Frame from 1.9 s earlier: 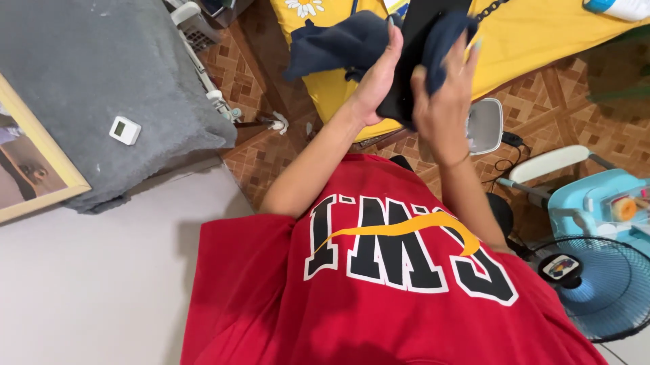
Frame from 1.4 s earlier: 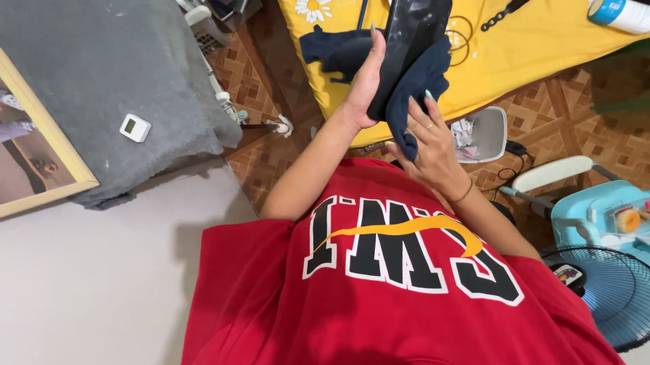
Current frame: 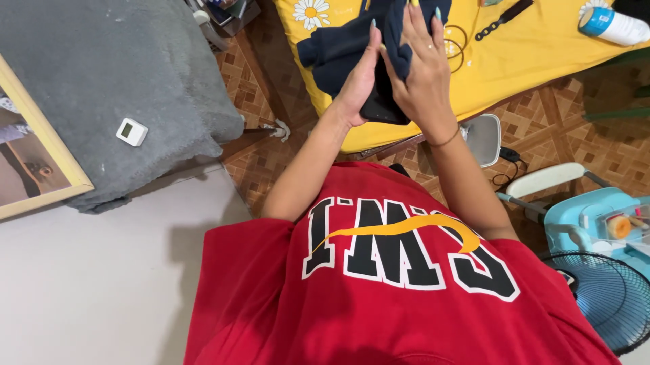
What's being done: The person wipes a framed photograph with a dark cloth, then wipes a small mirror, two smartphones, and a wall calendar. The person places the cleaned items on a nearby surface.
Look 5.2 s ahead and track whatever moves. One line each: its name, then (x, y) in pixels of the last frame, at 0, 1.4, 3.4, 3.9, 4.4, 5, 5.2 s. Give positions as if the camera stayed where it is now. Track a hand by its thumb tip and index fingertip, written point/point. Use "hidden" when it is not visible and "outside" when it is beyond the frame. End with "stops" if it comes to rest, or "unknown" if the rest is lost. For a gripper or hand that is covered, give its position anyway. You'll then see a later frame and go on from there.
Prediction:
black smartphone: (384, 91) (386, 36) (398, 78) (386, 78) (403, 78) (383, 69) (379, 70)
large navy cloth: (396, 41) (407, 62) hidden (411, 43) (428, 78) (415, 51) (410, 62)
left hand: (369, 31)/(405, 29) outside/(425, 20) (385, 44)/(388, 28) (377, 23)/(419, 35) (393, 40)/(422, 44) (371, 21)/(411, 26) (369, 20)/(405, 25)
right hand: (387, 50)/(393, 26) (387, 102)/(391, 80) unknown

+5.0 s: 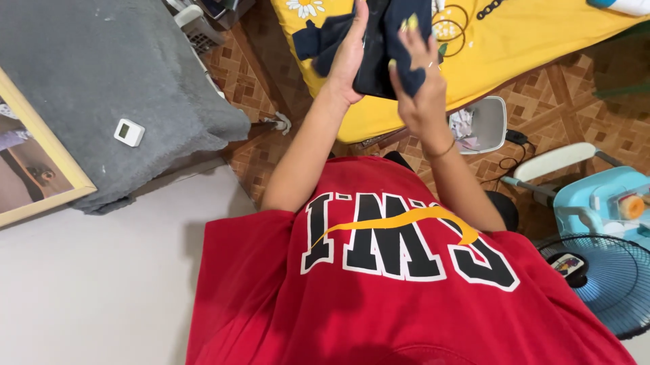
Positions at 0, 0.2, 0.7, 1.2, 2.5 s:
black smartphone: (376, 56) (372, 57) (378, 50) (402, 65) (375, 83)
large navy cloth: (406, 35) (404, 47) (411, 44) (437, 41) (327, 72)
left hand: (361, 6)/(403, 10) (359, 6)/(397, 8) (368, 4)/(405, 7) (390, 30)/(418, 36) (373, 33)/(390, 30)
right hand: (396, 64)/(403, 37) (407, 83)/(410, 66) (404, 83)/(411, 56) outside/(465, 4) outside

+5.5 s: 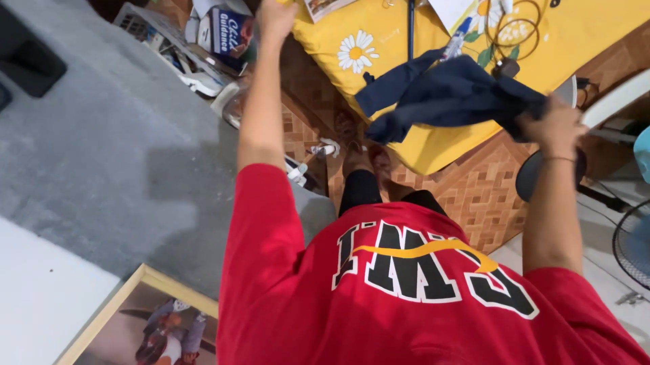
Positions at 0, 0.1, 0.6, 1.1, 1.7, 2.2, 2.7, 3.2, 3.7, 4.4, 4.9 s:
large navy cloth: (467, 98) (460, 92) outside stops
small navy cloth: (391, 85) (391, 85) (411, 83) (469, 46) (613, 75) (600, 199) (518, 84) (543, 333) (475, 288) (503, 246) (565, 334)
spiral-bound calendar: (327, 7) (341, 1) outside outside (498, 44) (586, 104) (479, 179) (489, 196) (476, 210) (425, 174) (447, 208)
left hand: (294, 2)/outside (319, 4)/outside outside outside (436, 61)/(427, 52) (480, 145)/(473, 118) (437, 189)/(423, 171) (383, 190)/(389, 155) (420, 189)/(403, 156) (348, 150)/(355, 149) unknown
right hand: (519, 118)/(548, 97) (484, 135)/(502, 99) (414, 82)/(410, 60) (468, 56)/(476, 49) (538, 76)/(558, 61) (492, 169)/(497, 161) (518, 17)/(523, 16) (492, 268)/(490, 225) (447, 210)/(475, 190) (460, 185)/(474, 173) (512, 234)/(530, 222)

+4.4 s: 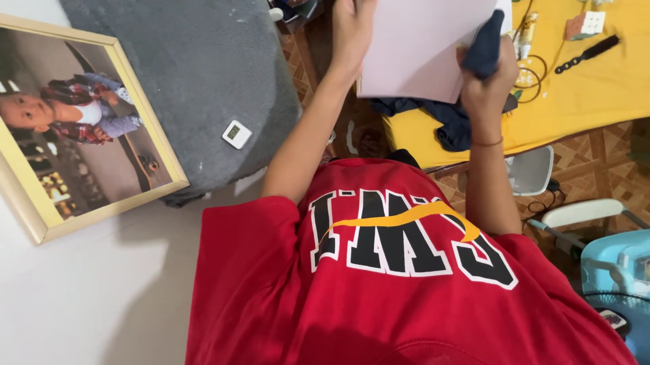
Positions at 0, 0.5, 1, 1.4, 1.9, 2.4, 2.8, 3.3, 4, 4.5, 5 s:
small navy cloth: (484, 49) (517, 90) (419, 124) (396, 146) (562, 46) (555, 49) (555, 46) (545, 43) (531, 38) (519, 107) (505, 109)
spiral-bound calendar: (427, 46) (439, 47) (456, 49) (456, 41) (462, 44) (465, 45) (467, 43) (463, 42) (451, 48) (461, 48) (460, 50)
right hand: (454, 57)/(471, 47) (487, 94)/(509, 76) (438, 104)/(466, 88) (421, 144)/(481, 106) (561, 46)/(552, 30) (558, 29)/(570, 14) (566, 28)/(571, 14) unknown

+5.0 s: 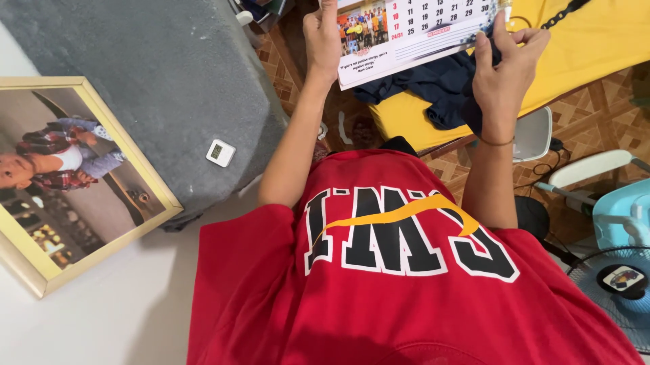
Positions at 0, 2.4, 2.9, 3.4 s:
spiral-bound calendar: (421, 32) (422, 43) (410, 38) (397, 30)
left hand: (327, 0)/(343, 31) (368, 24)/(370, 23) (348, 16)/(356, 29) (315, 4)/(332, 21)

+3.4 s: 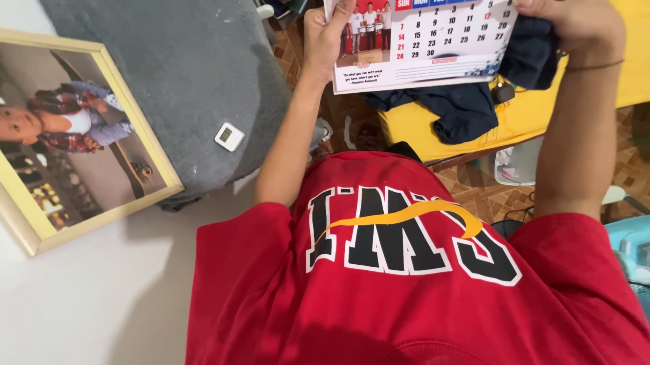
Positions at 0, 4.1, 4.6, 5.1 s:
right hand: (523, 6)/(518, 4) (398, 101)/(401, 97) (409, 105)/(411, 101) (397, 113)/(400, 108)

